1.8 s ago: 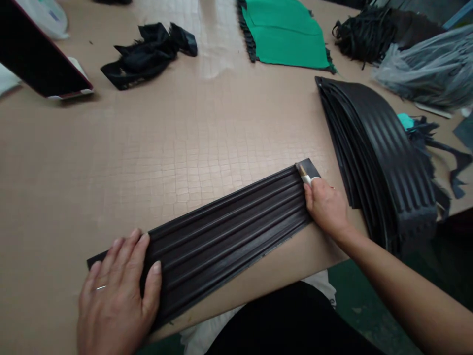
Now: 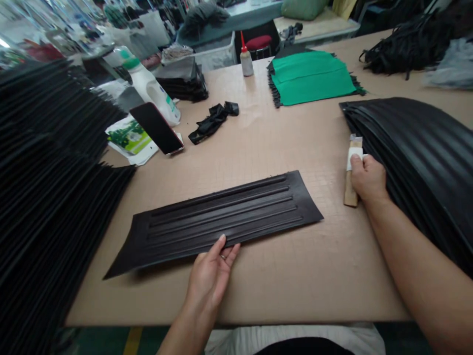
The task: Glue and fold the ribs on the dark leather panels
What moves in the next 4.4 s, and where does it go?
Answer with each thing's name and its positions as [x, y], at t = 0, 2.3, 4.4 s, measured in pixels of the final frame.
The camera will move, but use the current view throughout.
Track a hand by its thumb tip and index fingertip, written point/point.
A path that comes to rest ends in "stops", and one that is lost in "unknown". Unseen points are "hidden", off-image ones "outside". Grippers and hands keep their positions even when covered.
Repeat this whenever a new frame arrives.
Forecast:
dark ribbed leather panel: [220, 221] [257, 232] [241, 263]
wooden-handled creasing tool with white tape: [354, 168] [324, 178] hidden
left hand: [227, 241]/[223, 239] [174, 271]/[174, 245] outside/[155, 347]
right hand: [354, 158]/[360, 169] [314, 204]/[311, 182] unknown

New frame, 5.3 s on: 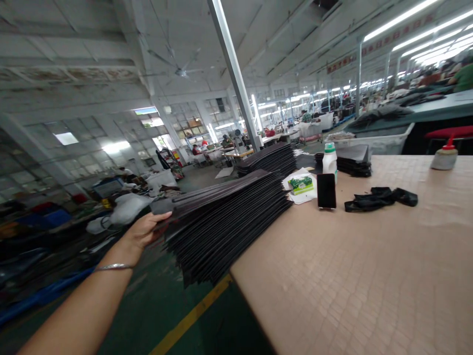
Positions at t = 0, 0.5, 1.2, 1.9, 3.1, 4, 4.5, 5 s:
dark ribbed leather panel: [214, 190] [242, 182] hidden hidden hidden hidden hidden hidden

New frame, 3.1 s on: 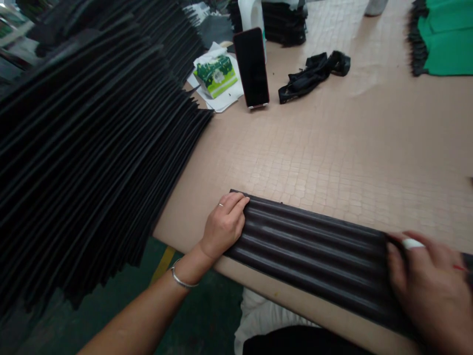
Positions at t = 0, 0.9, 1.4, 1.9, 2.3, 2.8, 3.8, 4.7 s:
dark ribbed leather panel: [329, 258] [325, 252] [375, 272] [347, 269] [365, 278] [302, 169] [372, 263] [357, 251]
left hand: [240, 210]/[251, 199] [242, 210]/[256, 196] [351, 258]/[361, 236] [251, 208]/[257, 199] [349, 240]/[332, 227] [281, 156]/[272, 160] [323, 225]/[331, 214] [271, 212]/[281, 203]

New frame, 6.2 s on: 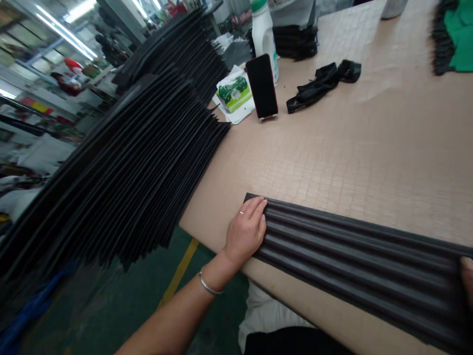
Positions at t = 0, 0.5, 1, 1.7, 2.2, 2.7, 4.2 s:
wooden-handled creasing tool with white tape: hidden outside [374, 198] [313, 191] [370, 214] [450, 246] [353, 229]
dark ribbed leather panel: [355, 266] [335, 250] [334, 247] [337, 249] [338, 253] [353, 263] [340, 253]
left hand: [264, 218]/[269, 203] [264, 196]/[270, 180] [255, 195]/[263, 188] [256, 205]/[265, 191] [257, 205]/[267, 190] [257, 205]/[265, 193] [256, 205]/[262, 190]

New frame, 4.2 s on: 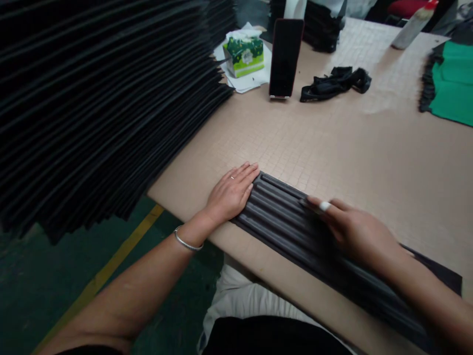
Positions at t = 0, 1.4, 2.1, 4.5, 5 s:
wooden-handled creasing tool with white tape: [347, 221] [351, 241] [431, 288] hidden hidden
dark ribbed leather panel: [329, 242] [335, 248] [317, 236] [336, 252] [327, 245]
left hand: [252, 187]/[260, 172] [256, 183]/[263, 170] [258, 183]/[263, 170] [250, 197]/[260, 180] [251, 198]/[262, 179]
right hand: [327, 218]/[311, 202] [341, 238]/[320, 213] [393, 273]/[346, 238] unknown

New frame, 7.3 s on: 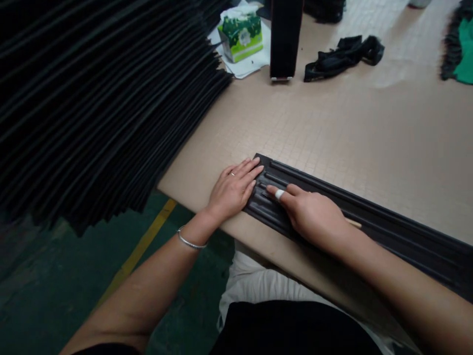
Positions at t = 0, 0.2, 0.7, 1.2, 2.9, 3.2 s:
wooden-handled creasing tool with white tape: [310, 205] [310, 191] [348, 222] [395, 260] [390, 263] [307, 207]
dark ribbed leather panel: [347, 229] [345, 234] [348, 234] [359, 234] [360, 236] [351, 227]
right hand: [290, 203]/[270, 190] [273, 190]/[263, 192] unknown

